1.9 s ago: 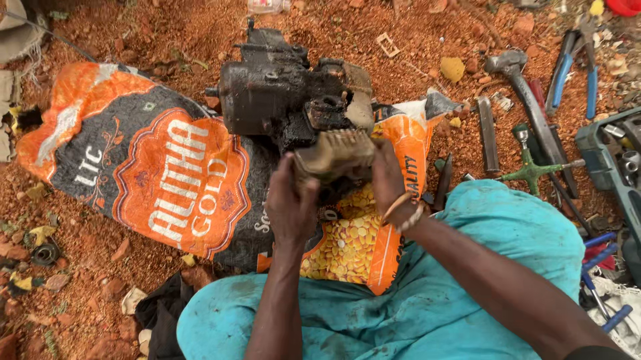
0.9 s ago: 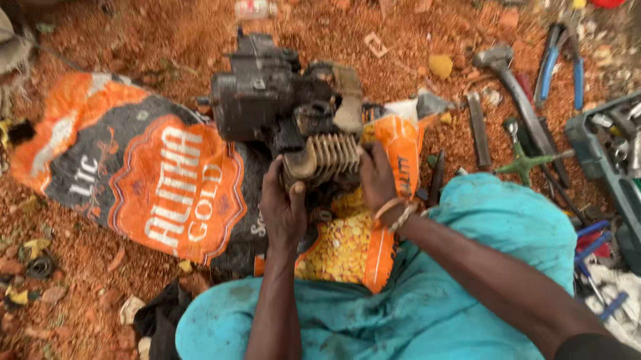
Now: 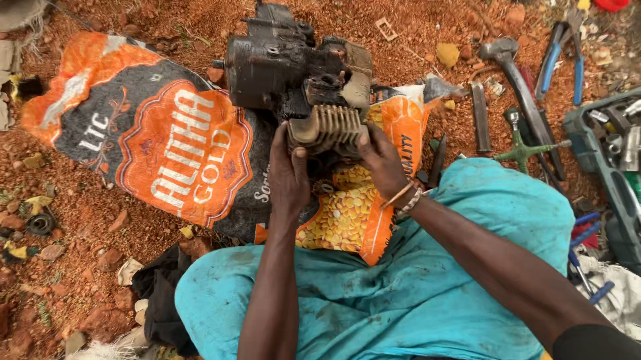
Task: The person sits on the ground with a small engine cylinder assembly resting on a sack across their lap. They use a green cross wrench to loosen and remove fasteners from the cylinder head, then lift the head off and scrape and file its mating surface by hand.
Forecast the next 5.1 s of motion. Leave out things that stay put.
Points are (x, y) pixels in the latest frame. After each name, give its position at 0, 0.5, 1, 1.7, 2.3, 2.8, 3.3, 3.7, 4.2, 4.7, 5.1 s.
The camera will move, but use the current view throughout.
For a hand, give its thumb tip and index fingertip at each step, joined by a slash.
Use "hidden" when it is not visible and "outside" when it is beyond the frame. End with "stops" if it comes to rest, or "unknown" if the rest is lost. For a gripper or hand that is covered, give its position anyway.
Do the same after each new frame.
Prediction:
flat steel file bar: (481, 118) (481, 118) (481, 118) (485, 106) (373, 113) (409, 63) (409, 62) (390, 95) (368, 134) (372, 101) (367, 107)
left hand: (304, 148)/(286, 126) (303, 151)/(282, 127) (300, 148)/(283, 124) (298, 154)/(279, 128) (291, 154)/(281, 134) stops
right hand: (362, 126)/(360, 111) (362, 135)/(363, 115) (388, 126)/(387, 112) (473, 124)/(491, 130) (396, 120)/(396, 107) (398, 112)/(404, 101) (403, 108)/(407, 99) (398, 113)/(393, 105) (383, 139)/(388, 131) (390, 121)/(398, 107) (389, 130)/(395, 117)

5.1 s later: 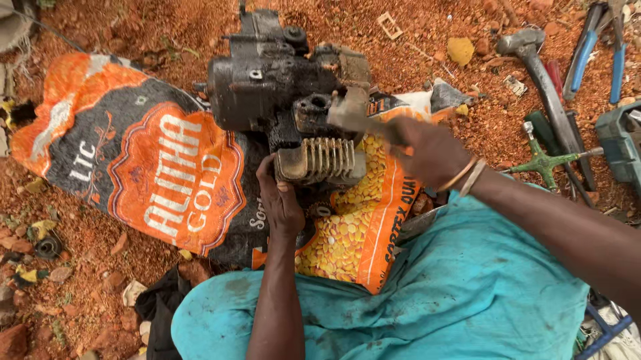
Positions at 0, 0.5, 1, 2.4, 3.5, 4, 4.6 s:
finned metal cylinder head: (320, 162) (317, 161) (319, 163) (313, 166) (309, 176) (324, 181) (340, 178)
flat steel file bar: (366, 124) (363, 154) (371, 98) (355, 149) (363, 177) (384, 149) (430, 138)
left hand: (281, 183)/(275, 155) (281, 184)/(274, 156) (281, 184)/(274, 155) (272, 185)/(265, 155) (269, 187)/(267, 160) (310, 193)/(283, 171) (287, 169)/(294, 174)
right hand: (391, 146)/(398, 131) (393, 142)/(386, 128) (385, 141)/(382, 120) (381, 166)/(388, 152) (377, 176)/(378, 159) (422, 158)/(422, 149) (378, 177)/(379, 174)

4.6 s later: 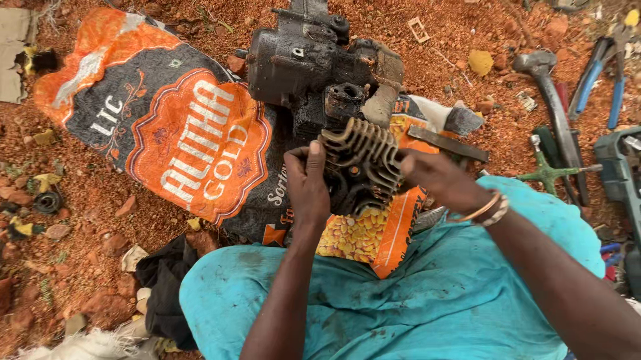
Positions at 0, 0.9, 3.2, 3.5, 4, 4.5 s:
finned metal cylinder head: (361, 165) (411, 107) hidden hidden hidden hidden
left hand: (314, 149)/(315, 157) (232, 143)/(249, 126) (227, 145)/(209, 134) (235, 148)/(216, 135) (176, 177)/(150, 163) (180, 265)/(160, 267)
right hand: (399, 168)/(396, 167) (427, 143)/(455, 110) (582, 164)/(588, 146) outside (481, 147)/(466, 146) (480, 149)/(460, 144)

